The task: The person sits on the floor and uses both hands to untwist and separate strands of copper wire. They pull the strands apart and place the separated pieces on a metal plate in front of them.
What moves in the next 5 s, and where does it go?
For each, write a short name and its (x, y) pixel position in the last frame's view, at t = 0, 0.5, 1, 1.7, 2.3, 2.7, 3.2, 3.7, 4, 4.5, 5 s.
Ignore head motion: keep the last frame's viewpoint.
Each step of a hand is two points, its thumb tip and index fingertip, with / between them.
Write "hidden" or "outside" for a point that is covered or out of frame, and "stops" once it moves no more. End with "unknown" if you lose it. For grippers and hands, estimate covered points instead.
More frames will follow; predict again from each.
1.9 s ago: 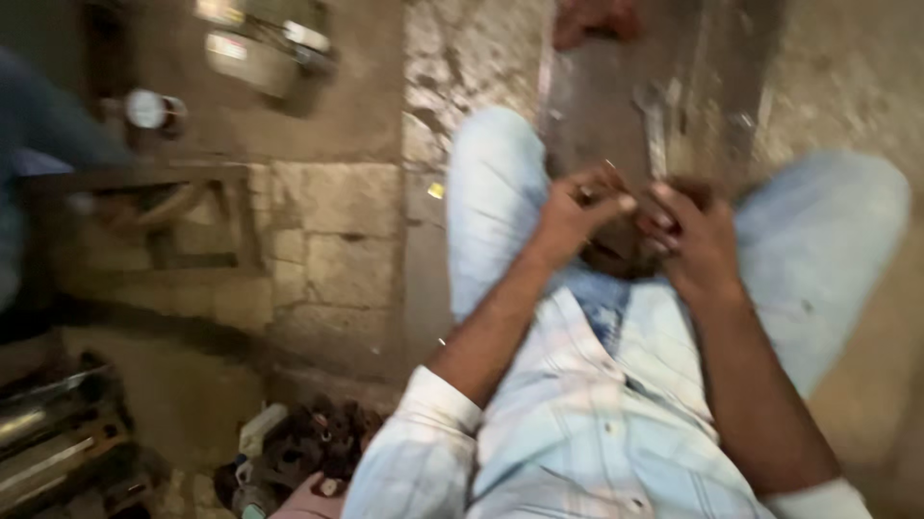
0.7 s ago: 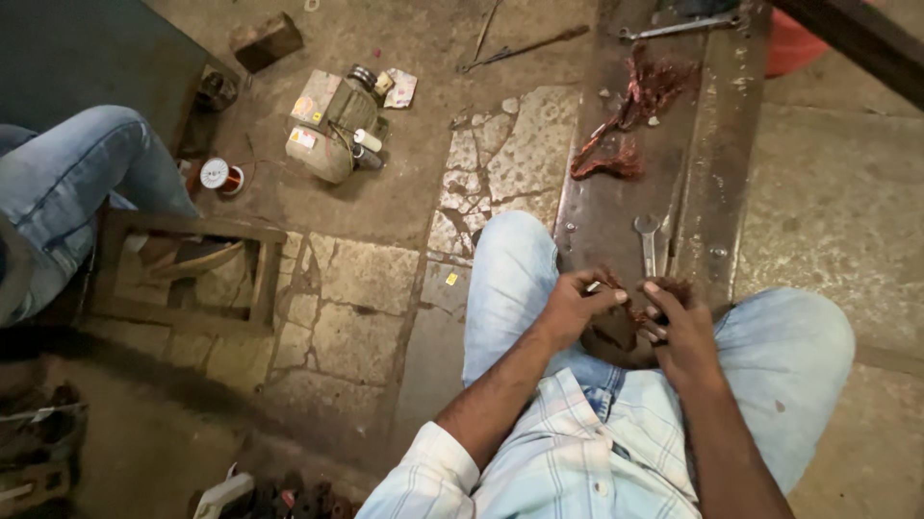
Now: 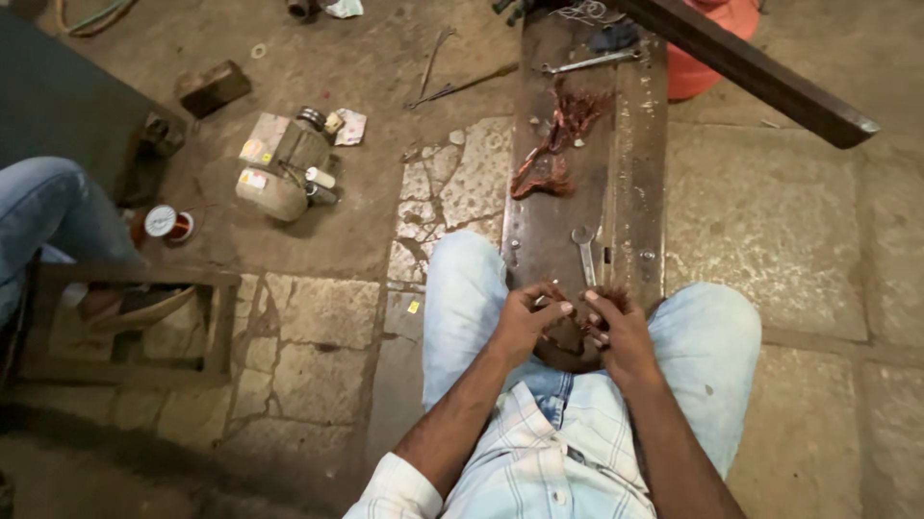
bundle of copper wire strands: (585, 323) (546, 278) (547, 255) (548, 248) (543, 271) (535, 280) (531, 284) (536, 294) (538, 295) (537, 296) (528, 296)
left hand: (567, 307)/(564, 305) (529, 259)/(527, 256) (541, 249)/(539, 243) (532, 232)/(531, 229) (534, 257)/(529, 255) (521, 266)/(518, 262) (519, 264)/(517, 260) (524, 275)/(523, 268) (527, 278)/(526, 272) (530, 280)/(525, 276) (515, 276)/(511, 269)
right hand: (591, 297)/(590, 296) (560, 247)/(554, 252) (547, 232)/(550, 231) (568, 224)/(562, 230) (546, 247)/(551, 246) (543, 259)/(538, 257) (539, 265)/(538, 265) (561, 278)/(547, 269) (564, 280)/(548, 246) (541, 275)/(542, 273) (539, 269)/(539, 272)

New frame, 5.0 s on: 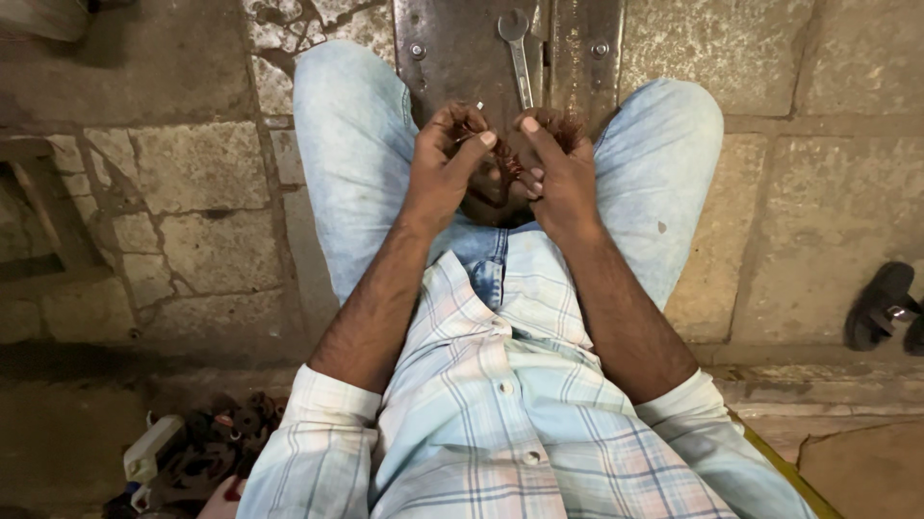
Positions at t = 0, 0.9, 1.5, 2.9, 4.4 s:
bundle of copper wire strands: (513, 166) (513, 155) (509, 177) (506, 193) (508, 208)
left hand: (489, 135)/(480, 122) (482, 127)/(471, 117) (481, 145)/(470, 138) (474, 153)/(474, 145) (485, 175)/(486, 170)
right hand: (529, 122)/(527, 125) (535, 119)/(522, 125) (518, 143)/(523, 139) (526, 158)/(518, 163) (514, 176)/(514, 170)

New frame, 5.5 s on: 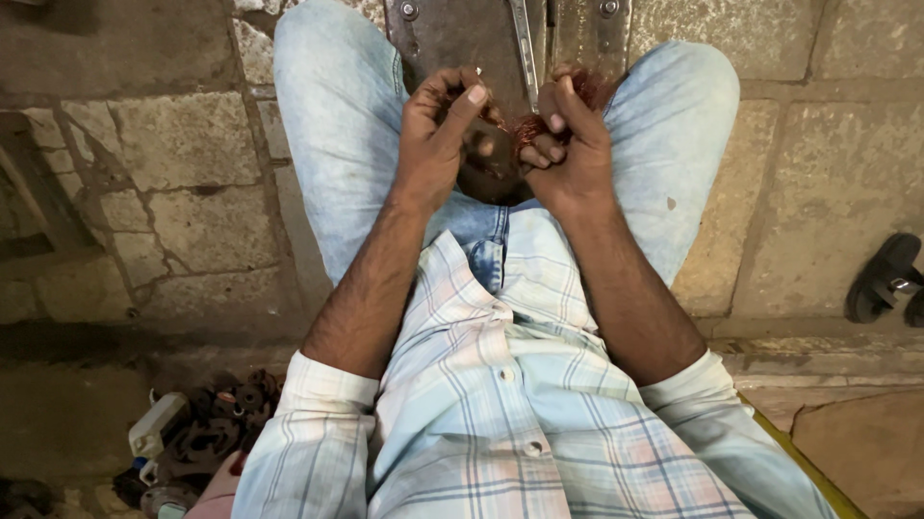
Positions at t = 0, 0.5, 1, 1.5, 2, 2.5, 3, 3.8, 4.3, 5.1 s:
bundle of copper wire strands: (525, 130) (525, 131) (520, 159) (524, 160) (526, 162) (537, 162) (538, 157) (525, 166) (525, 165) (522, 172)
left hand: (480, 87)/(482, 85) (479, 95)/(482, 89) (489, 114)/(489, 110) (490, 118)/(491, 114) (477, 123)/(477, 117) (478, 122)/(481, 118) (475, 123)/(506, 106) (459, 121)/(485, 111) (502, 145)/(493, 109) (506, 152)/(494, 126)
right hand: (572, 72)/(565, 95) (561, 85)/(553, 84) (514, 130)/(522, 117) (529, 137)/(537, 133) (545, 139)/(538, 142) (505, 186)/(527, 154) (501, 155)/(507, 137) (530, 134)/(531, 129) (525, 136)/(527, 122) (527, 138)/(529, 131)

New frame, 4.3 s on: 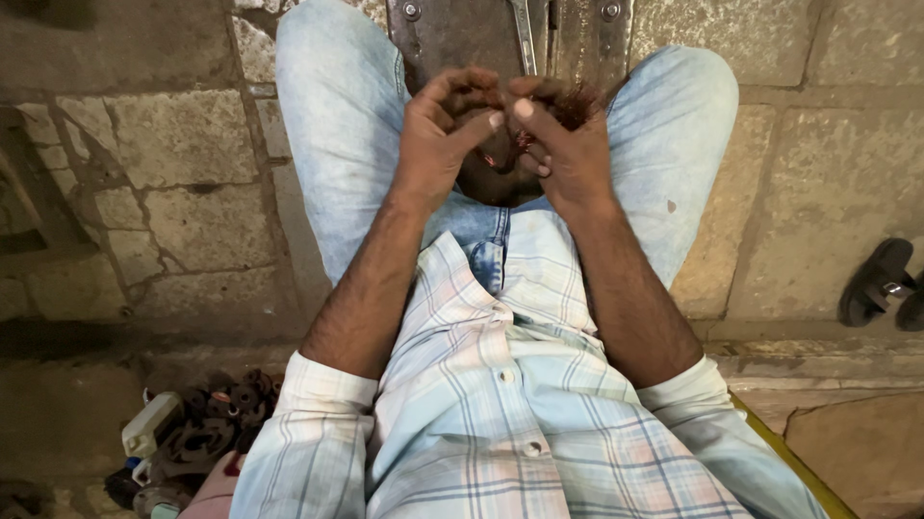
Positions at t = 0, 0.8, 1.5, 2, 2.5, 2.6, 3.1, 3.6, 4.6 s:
bundle of copper wire strands: (521, 141) (518, 148) (513, 144) (506, 143) (515, 155) (515, 154) (517, 152) (504, 151) (498, 159)
left hand: (498, 121)/(489, 84) (502, 128)/(490, 100) (493, 117)/(488, 95) (492, 117)/(487, 98) (504, 131)/(490, 104) (507, 133)/(497, 107) (497, 122)/(497, 124) (480, 112)/(479, 110) (475, 125)/(473, 116)
right hand: (522, 109)/(524, 96) (523, 112)/(525, 106) (519, 115)/(522, 113) (509, 117)/(516, 109) (512, 119)/(517, 111) (514, 117)/(517, 109) (516, 115)/(523, 113) (512, 130)/(514, 123) (498, 132)/(506, 119)

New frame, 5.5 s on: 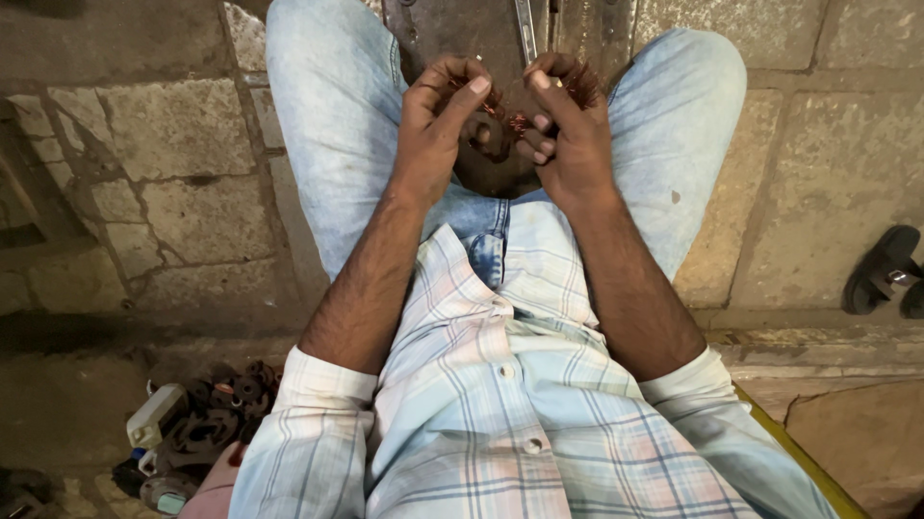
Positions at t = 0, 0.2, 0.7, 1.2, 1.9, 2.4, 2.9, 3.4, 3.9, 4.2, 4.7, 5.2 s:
bundle of copper wire strands: (517, 123) (518, 119) (517, 115) (514, 128) (519, 121) (521, 131) (524, 135) (524, 134) (523, 136) (519, 135) (536, 131) (520, 144)
left hand: (480, 81)/(483, 78) (479, 80)/(482, 77) (479, 76)/(482, 70) (500, 87)/(487, 61) (493, 92)/(490, 85) (498, 106)/(498, 99) (496, 104)/(492, 102) (501, 108)/(501, 104) (500, 100)/(497, 97) (494, 93)/(494, 91) (486, 90)/(491, 84) (504, 108)/(506, 104)
right hand: (541, 75)/(538, 77) (548, 71)/(542, 75) (555, 65)/(545, 72) (511, 95)/(512, 81) (545, 79)/(537, 77) (533, 93)/(532, 87) (529, 100)/(535, 94) (525, 104)/(528, 100) (527, 98)/(523, 84) (522, 99)/(524, 95) (551, 96)/(537, 101) (522, 99)/(524, 95)

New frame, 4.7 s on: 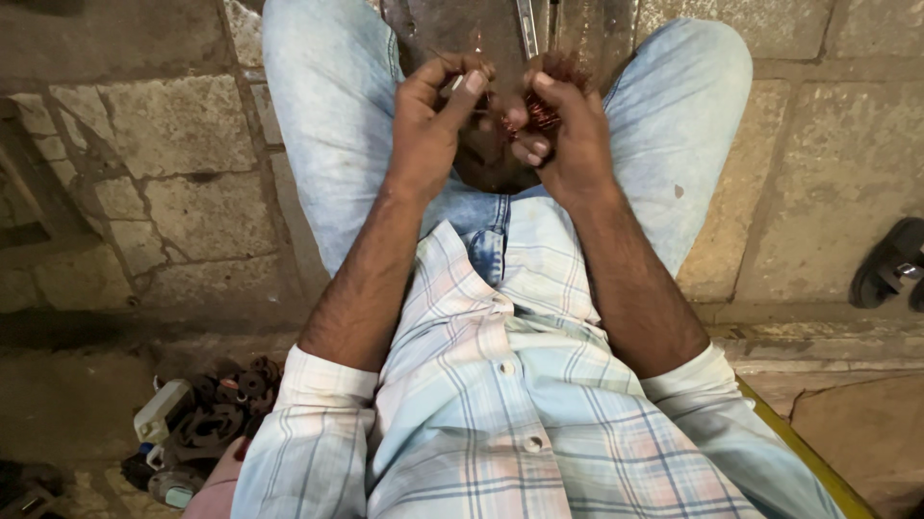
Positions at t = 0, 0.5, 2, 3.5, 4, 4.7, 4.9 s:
bundle of copper wire strands: (531, 115) (515, 129) (522, 109) (532, 108) (527, 109) (520, 121) (522, 116)
left hand: (479, 73)/(485, 67) (498, 93)/(500, 88) (461, 64)/(474, 62) (494, 92)/(496, 79) (496, 92)/(498, 87) (501, 96)/(499, 96) (496, 99)/(496, 99)
right hand: (546, 78)/(533, 83) (516, 81)/(519, 78) (567, 68)/(547, 86) (564, 63)/(542, 73) (556, 63)/(539, 68) (514, 85)/(519, 78) (520, 80)/(524, 82)

